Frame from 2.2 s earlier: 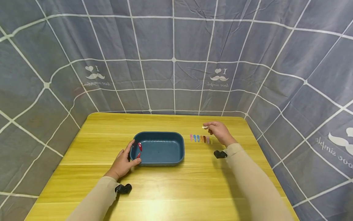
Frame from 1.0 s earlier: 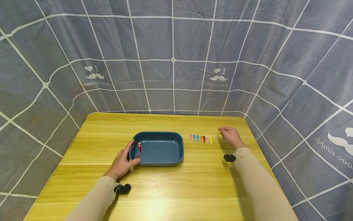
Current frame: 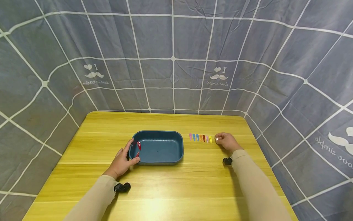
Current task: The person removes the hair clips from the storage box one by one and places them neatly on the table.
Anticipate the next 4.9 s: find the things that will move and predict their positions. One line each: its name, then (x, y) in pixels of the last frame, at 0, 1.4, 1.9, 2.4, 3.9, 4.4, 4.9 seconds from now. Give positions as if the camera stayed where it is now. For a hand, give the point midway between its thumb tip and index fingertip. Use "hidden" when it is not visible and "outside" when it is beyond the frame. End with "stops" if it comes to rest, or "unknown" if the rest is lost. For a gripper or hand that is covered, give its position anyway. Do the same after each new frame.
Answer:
right hand: (214, 140) (213, 139) (212, 139) (212, 140) (196, 126) (170, 127) (154, 131)

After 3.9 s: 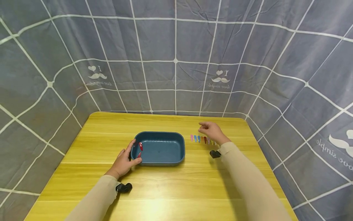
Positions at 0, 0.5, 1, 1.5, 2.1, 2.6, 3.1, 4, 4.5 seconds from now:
right hand: (197, 127) (172, 128) (156, 132) (144, 137) (140, 141) (138, 146) (138, 149) (139, 146) (140, 143)

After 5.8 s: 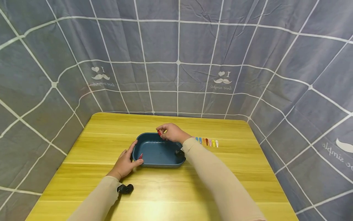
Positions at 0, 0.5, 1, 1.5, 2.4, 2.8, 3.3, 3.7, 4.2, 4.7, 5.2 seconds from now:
red hair clip: (161, 133) (170, 129) (182, 127) (190, 127) (209, 128) (215, 130) (220, 133) (221, 138) (221, 141) stops
right hand: (156, 133) (167, 129) (178, 127) (188, 127) (206, 128) (213, 130) (217, 134) (219, 138) (219, 141) stops

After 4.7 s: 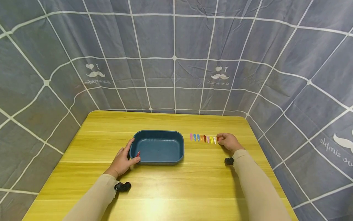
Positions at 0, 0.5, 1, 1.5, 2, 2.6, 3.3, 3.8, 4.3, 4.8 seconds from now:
right hand: (216, 139) (216, 140) (216, 140) (216, 141) (216, 141) (216, 140) (216, 140) (216, 135) (197, 125) (175, 127)

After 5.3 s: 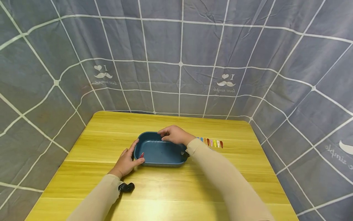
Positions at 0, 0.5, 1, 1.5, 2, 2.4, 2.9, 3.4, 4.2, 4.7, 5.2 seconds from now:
red hair clip: (142, 155) (142, 155) (142, 155) (142, 156) (141, 157) (141, 157) (141, 157) (142, 156) (141, 156) (149, 142) (159, 135)
right hand: (158, 137) (142, 148) (138, 156) (139, 160) (139, 158) (139, 157) (139, 159) (139, 157) (142, 155) (146, 145) (157, 137)

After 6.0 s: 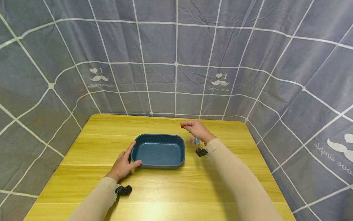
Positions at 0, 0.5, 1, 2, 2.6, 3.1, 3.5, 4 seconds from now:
red hair clip: (183, 126) (201, 124) (214, 125) (225, 137) (223, 142) stops
right hand: (180, 126) (199, 124) (213, 127) (223, 138) (221, 143) stops

